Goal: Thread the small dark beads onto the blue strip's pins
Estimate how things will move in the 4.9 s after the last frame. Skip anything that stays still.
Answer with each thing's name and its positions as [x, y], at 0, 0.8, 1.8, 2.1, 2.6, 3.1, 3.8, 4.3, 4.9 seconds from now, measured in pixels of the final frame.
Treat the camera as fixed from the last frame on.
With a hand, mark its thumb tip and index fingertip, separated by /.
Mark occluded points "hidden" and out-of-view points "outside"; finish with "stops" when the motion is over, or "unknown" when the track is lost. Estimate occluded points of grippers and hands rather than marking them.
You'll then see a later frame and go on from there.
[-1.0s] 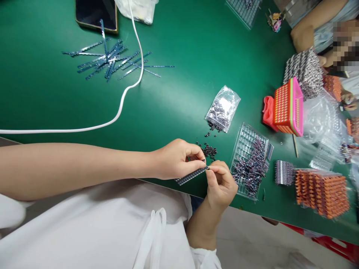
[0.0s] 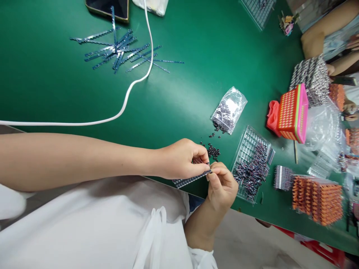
bunch of blue metal strips: [190, 180] [194, 178] [193, 173] [196, 172] [199, 176] [199, 158] [198, 157] [198, 158] [200, 164]
thin beaded metal strip: hidden hidden hidden hidden [210, 174] [248, 175] hidden hidden hidden
left hand: [206, 169]/[204, 171] [203, 171]/[200, 175] [206, 166]/[201, 170] [208, 167]/[208, 165] [208, 174]/[204, 177] [212, 151]/[206, 154] [212, 150]/[206, 152] [211, 150]/[206, 153] [213, 159]/[208, 161]
right hand: [211, 173]/[211, 173] [206, 174]/[207, 174] [209, 169]/[207, 169] [212, 168]/[212, 168] [214, 176]/[210, 176] [253, 181]/[253, 179] [211, 167]/[209, 162] [207, 167]/[205, 161] [213, 167]/[211, 167]

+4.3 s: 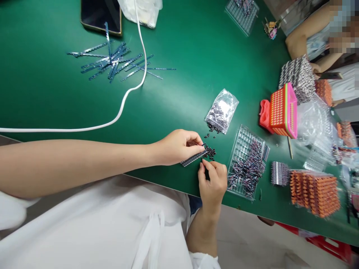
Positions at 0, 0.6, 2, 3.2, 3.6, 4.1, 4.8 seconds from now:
bunch of blue metal strips: [194, 158] [196, 163] [200, 170] [198, 173] [198, 174] [192, 179] [190, 181]
left hand: [206, 149]/[201, 153] [208, 158]/[204, 160] [209, 162]/[205, 165] [209, 167]/[205, 169] [209, 168]/[205, 169] [207, 170]/[203, 171] [207, 170]/[202, 171]
right hand: [204, 167]/[202, 161] [209, 166]/[207, 167] [209, 169]/[212, 168] [213, 171]/[211, 172] [212, 171]/[210, 172] [211, 173]/[208, 174] [211, 173]/[208, 174]

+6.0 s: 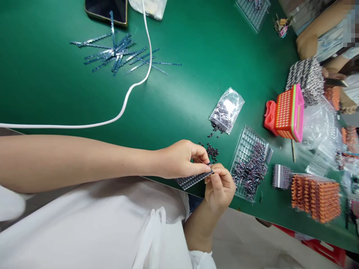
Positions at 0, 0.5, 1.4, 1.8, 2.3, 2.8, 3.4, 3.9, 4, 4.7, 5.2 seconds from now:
bunch of blue metal strips: [193, 180] [193, 180] [192, 180] [192, 179] [192, 180] [191, 179] [199, 171] [199, 174] [200, 168] [197, 157] [196, 158]
thin beaded metal strip: hidden hidden hidden hidden hidden hidden [209, 168] [214, 171] [236, 170] hidden hidden
left hand: [210, 171]/[205, 171] [210, 170]/[205, 172] [207, 172]/[202, 176] [206, 171]/[201, 176] [205, 173]/[199, 179] [205, 172]/[198, 177] [208, 167]/[204, 170] [209, 171]/[203, 173] [210, 164]/[204, 166] [210, 149]/[204, 151] [209, 151]/[204, 153]
right hand: [214, 173]/[212, 173] [214, 173]/[211, 174] [209, 176]/[207, 174] [207, 174]/[207, 173] [205, 175]/[204, 175] [205, 174]/[203, 174] [212, 172]/[211, 170] [225, 179]/[222, 178] [240, 180]/[239, 178] [211, 168]/[210, 163] [206, 165]/[204, 158]

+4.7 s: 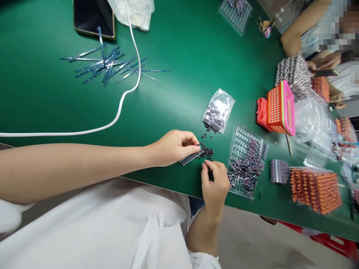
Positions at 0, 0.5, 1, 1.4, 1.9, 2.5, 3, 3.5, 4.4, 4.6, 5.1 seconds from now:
bunch of blue metal strips: [191, 157] [190, 158] [194, 160] [193, 167] [195, 166] [196, 166] [196, 167] [196, 166] [195, 171] stops
left hand: [202, 149]/[198, 151] [201, 150]/[197, 153] [202, 159]/[202, 161] [200, 169]/[202, 173] [201, 170]/[204, 173] [201, 169]/[204, 173] [201, 170]/[203, 174] [201, 170]/[203, 173] [204, 165]/[202, 166] stops
right hand: [207, 167]/[205, 163] [202, 165]/[199, 158] [205, 165]/[203, 164] [208, 167]/[208, 165] [210, 167]/[213, 166] [209, 166]/[213, 165] [209, 167]/[211, 167] [208, 167]/[210, 166] [208, 169]/[208, 171] stops

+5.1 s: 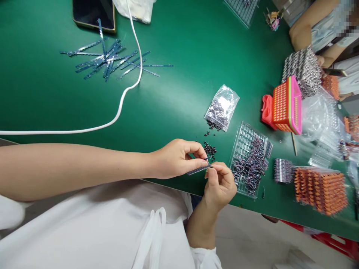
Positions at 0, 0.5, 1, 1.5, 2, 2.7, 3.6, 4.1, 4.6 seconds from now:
bunch of blue metal strips: [197, 170] [197, 172] [193, 176] [193, 176] [193, 176] [191, 176] [191, 173] [199, 168] [199, 174]
left hand: [208, 164]/[205, 165] [208, 166]/[203, 166] [207, 168]/[200, 170] [206, 168]/[200, 170] [205, 168]/[199, 171] [202, 168]/[197, 173] [205, 165]/[199, 169] [204, 162]/[204, 163] [203, 168]/[202, 172]
right hand: [210, 169]/[211, 169] [209, 169]/[210, 170] [208, 171]/[206, 169] [208, 170]/[206, 169] [207, 170]/[206, 170] [204, 171]/[205, 170] [205, 167]/[204, 166] [211, 167]/[211, 167] [211, 172]/[208, 171]

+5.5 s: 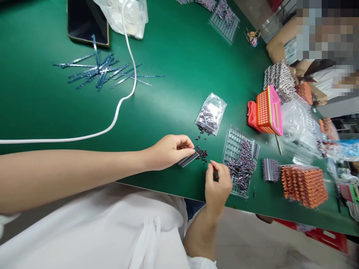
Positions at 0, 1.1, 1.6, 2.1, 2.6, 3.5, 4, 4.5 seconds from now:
bunch of blue metal strips: [188, 159] [186, 159] [187, 158] [185, 164] [193, 169] stops
left hand: [197, 152]/[191, 154] [196, 151]/[190, 153] [196, 151]/[190, 153] [199, 155]/[190, 158] [201, 163]/[196, 165] [195, 170]/[196, 175] [197, 167]/[195, 170] [195, 171]/[196, 174]
right hand: [212, 168]/[210, 163] [211, 171]/[202, 167] [203, 168]/[202, 163] [204, 166]/[200, 165] [207, 171]/[204, 172] [202, 168]/[203, 164] stops

